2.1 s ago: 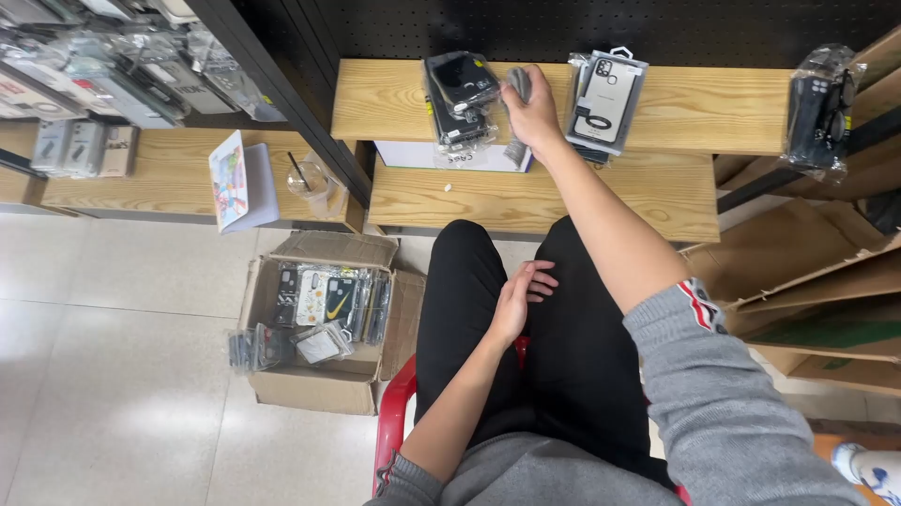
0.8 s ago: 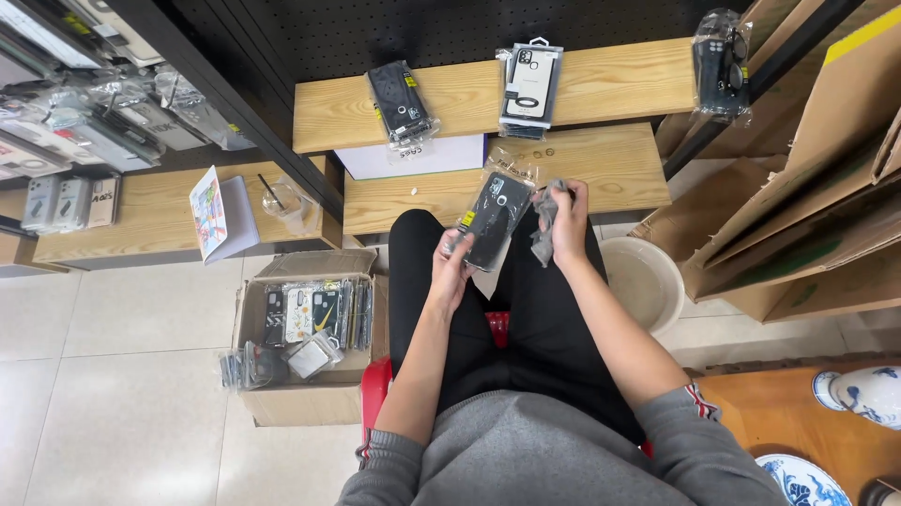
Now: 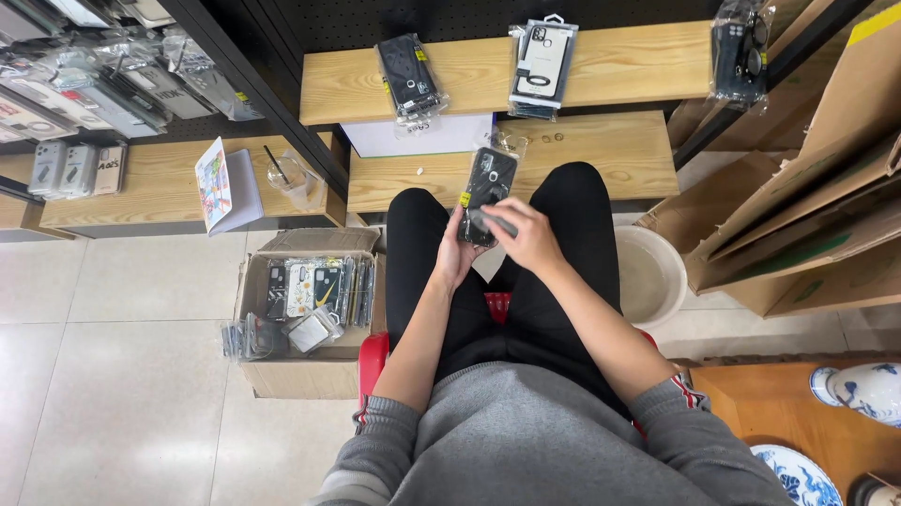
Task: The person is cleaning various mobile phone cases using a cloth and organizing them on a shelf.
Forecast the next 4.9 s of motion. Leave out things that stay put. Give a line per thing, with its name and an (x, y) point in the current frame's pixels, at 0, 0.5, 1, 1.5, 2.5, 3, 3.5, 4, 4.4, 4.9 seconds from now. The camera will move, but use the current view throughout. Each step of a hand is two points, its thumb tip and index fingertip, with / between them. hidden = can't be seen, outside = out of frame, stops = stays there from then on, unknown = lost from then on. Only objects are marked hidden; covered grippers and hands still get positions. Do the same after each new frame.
gray cleaning cloth: (500, 224) (494, 223) (521, 202) (524, 202) (496, 219) (511, 213) (535, 192) (513, 206) (501, 217) (541, 192)
black phone case in plastic wrap: (487, 194) (483, 199) (497, 206) (499, 209) (496, 200) (496, 204) (494, 204) (479, 204) (475, 203) (497, 204)
left hand: (461, 204)/(479, 202) (456, 203)/(484, 210) (470, 205)/(498, 218) (474, 206)/(502, 220) (466, 205)/(493, 211) (468, 205)/(489, 206) (486, 205)/(485, 205) (457, 202)/(471, 211) (453, 207)/(463, 213) (499, 216)/(491, 204)
right hand: (487, 220)/(482, 213) (483, 229)/(479, 216) (510, 201)/(509, 191) (516, 200)/(515, 188) (490, 220)/(482, 211) (497, 209)/(494, 198) (525, 190)/(525, 179) (499, 205)/(498, 194) (487, 217)/(483, 208) (532, 185)/(533, 175)

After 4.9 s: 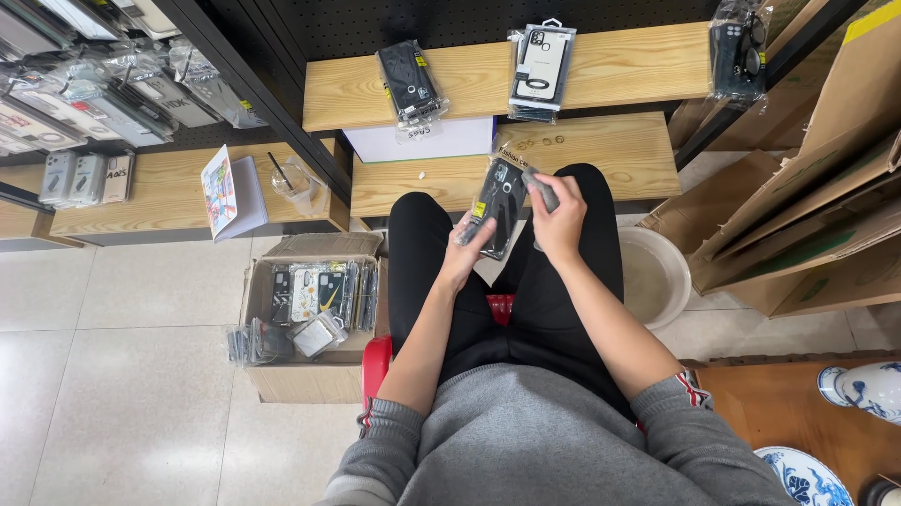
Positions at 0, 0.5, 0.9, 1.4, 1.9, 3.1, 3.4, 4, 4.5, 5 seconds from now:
gray cleaning cloth: (542, 193) (542, 192) (534, 196) (540, 193) (520, 205) (536, 195) (484, 238) (519, 208) (527, 198) (513, 209)
black phone case in plastic wrap: (498, 205) (508, 215) (505, 216) (507, 216) (492, 205) (508, 227) (485, 204) (500, 217) stops
left hand: (500, 218)/(492, 206) (516, 232)/(501, 211) (513, 237)/(505, 214) (513, 237)/(506, 215) (467, 205)/(494, 203) (480, 207)/(504, 209) (444, 202)/(473, 200) (471, 205)/(498, 198) (479, 207)/(496, 203) (485, 204)/(492, 206)
right hand: (532, 186)/(534, 177) (531, 186)/(534, 177) (522, 191)/(523, 181) (529, 188)/(532, 178) (502, 200)/(502, 191) (523, 189)/(523, 179) (477, 239)/(466, 231) (506, 203)/(504, 193) (520, 196)/(518, 185) (502, 206)/(498, 193)

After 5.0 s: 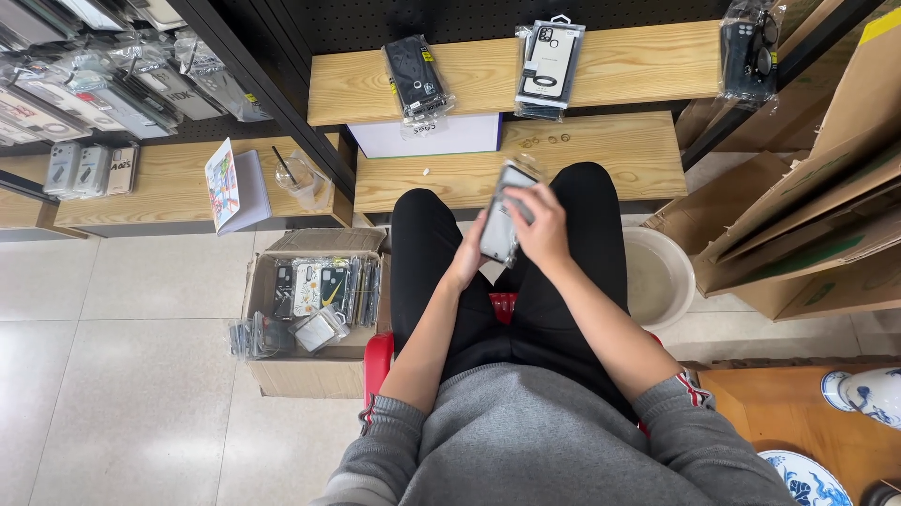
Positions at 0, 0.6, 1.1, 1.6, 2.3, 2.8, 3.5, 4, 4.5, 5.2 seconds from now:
gray cleaning cloth: (518, 207) (534, 197) (532, 196) (497, 223) (497, 224) (490, 230) (532, 197) (537, 194) (510, 217) (505, 218)
black phone case in plastic wrap: (504, 215) (499, 208) (500, 209) (481, 199) (485, 201) (481, 202) (495, 206) (489, 205) (465, 199) (481, 200)
left hand: (491, 202)/(498, 204) (484, 203)/(490, 193) (483, 203)/(491, 197) (463, 202)/(469, 193) (460, 201)/(473, 201) (455, 200)/(472, 199) (474, 204)/(482, 195) (468, 205)/(492, 207) (445, 205)/(467, 204) (465, 200)/(470, 191)
right hand: (507, 203)/(504, 191) (524, 192)/(523, 181) (523, 192)/(522, 182) (490, 225)/(484, 216) (486, 225)/(480, 216) (480, 230)/(474, 222) (518, 192)/(518, 182) (521, 188)/(524, 181) (487, 217)/(488, 207) (494, 219)/(487, 210)

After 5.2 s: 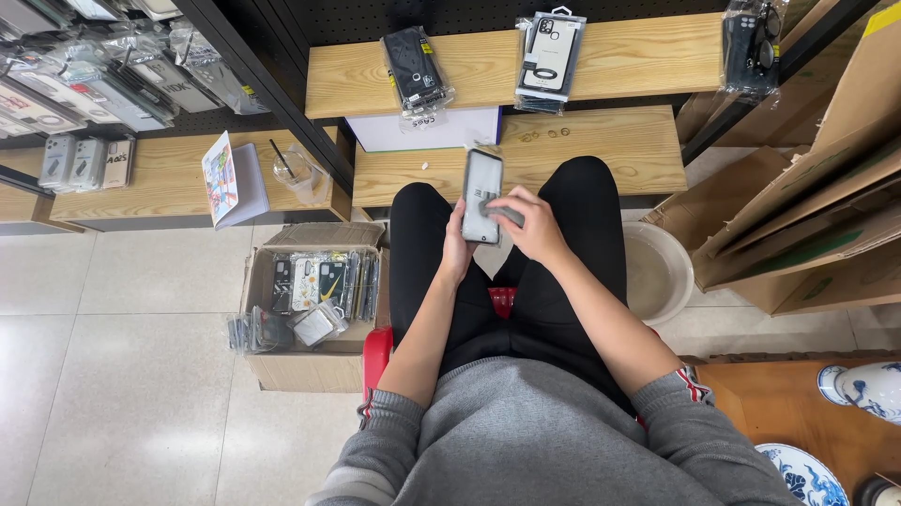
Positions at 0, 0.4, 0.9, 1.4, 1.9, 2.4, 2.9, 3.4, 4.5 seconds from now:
gray cleaning cloth: (505, 214) (526, 197) (535, 192) (522, 201) (504, 210) (508, 208) (523, 198) (520, 202) (532, 248)
black phone case in plastic wrap: (481, 195) (500, 206) (506, 218) (476, 195) (483, 210) (495, 222) (501, 234) (500, 234) (489, 182)
left hand: (465, 195)/(471, 186) (486, 207)/(493, 192) (492, 210)/(506, 200) (501, 209)/(455, 171) (484, 209)/(481, 193) (495, 209)/(495, 195) (501, 210)/(513, 221) (501, 207)/(508, 229) (494, 188)/(483, 186)
right hand: (494, 214)/(488, 206) (511, 194)/(512, 184) (521, 186)/(523, 178) (506, 192)/(508, 182) (492, 210)/(486, 198) (495, 207)/(490, 197) (508, 194)/(508, 182) (504, 199)/(503, 188) (500, 191)/(500, 199)

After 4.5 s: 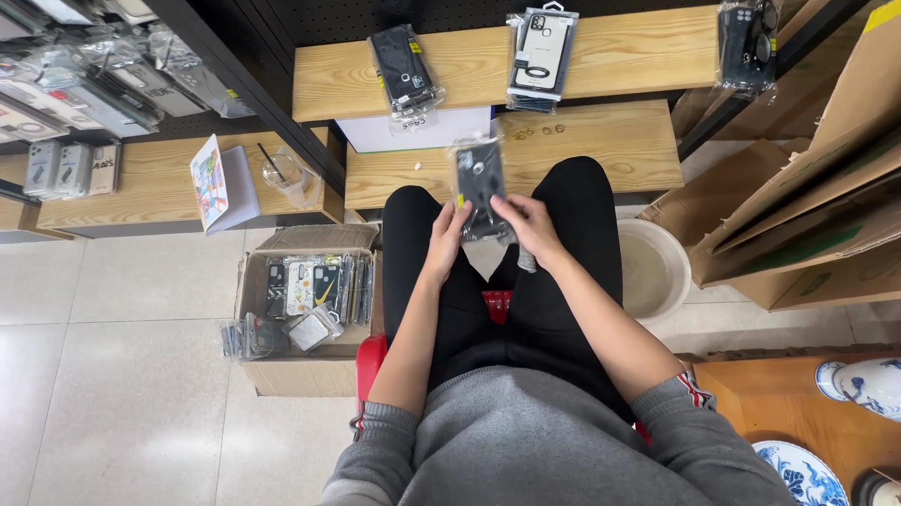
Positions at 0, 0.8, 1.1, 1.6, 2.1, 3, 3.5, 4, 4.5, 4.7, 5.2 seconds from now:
gray cleaning cloth: (525, 253) (502, 212) (505, 210) (505, 212) (507, 211) (507, 199) (468, 232) (501, 191) (484, 224) (516, 202) (481, 232)
black phone case in plastic wrap: (480, 188) (529, 42) (542, 42) stops
black phone case in plastic wrap: (403, 67) (403, 67) (403, 67) (402, 51) (393, 36) (468, 213) (465, 212) (495, 237) (481, 208) (493, 230) (466, 210)
left hand: (484, 194)/(475, 191) (523, 58)/(508, 68) (511, 39)/(495, 44) (429, 74)/(374, 43) (418, 62)/(359, 23) (446, 206)/(471, 208) (441, 211)/(477, 214) (482, 200)/(509, 217) (465, 195)/(495, 206) (494, 206)/(507, 217) (442, 198)/(474, 199)
right hand: (491, 196)/(492, 203) (496, 183)/(492, 190) (498, 184)/(494, 190) (498, 189)/(495, 193) (499, 187)/(497, 191) (494, 197)/(493, 181) (470, 244)/(455, 229) (505, 202)/(495, 179) (483, 226)/(472, 214) (509, 200)/(506, 188) (481, 234)/(469, 224)

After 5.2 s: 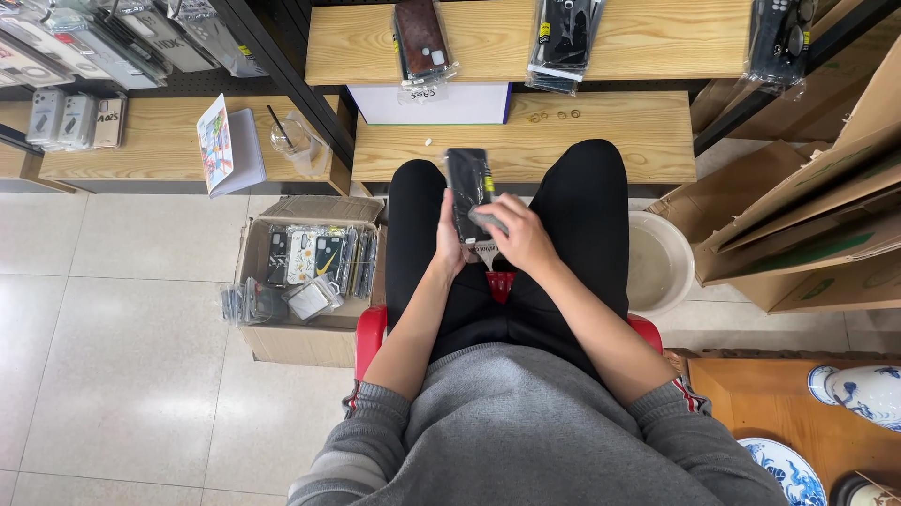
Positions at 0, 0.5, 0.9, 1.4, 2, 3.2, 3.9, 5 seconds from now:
gray cleaning cloth: (487, 221) (496, 215) (517, 199) (493, 214) (492, 218) (520, 197) (517, 200) (551, 182)
black phone case in plastic wrap: (473, 197) (472, 198) (488, 206) (489, 201) (489, 204) (488, 206) (482, 206) (512, 229)
left hand: (450, 183)/(482, 187) (450, 184)/(478, 185) (470, 191)/(495, 197) (469, 193)/(496, 208) (469, 184)/(499, 202) (478, 207)/(487, 201) (472, 205)/(484, 206) (510, 244)/(522, 222)
right hand: (487, 223)/(476, 212) (492, 218)/(483, 209) (512, 200)/(508, 189) (487, 218)/(481, 206) (481, 219)/(477, 210) (508, 191)/(509, 184) (502, 194)/(508, 191) (542, 172)/(545, 170)

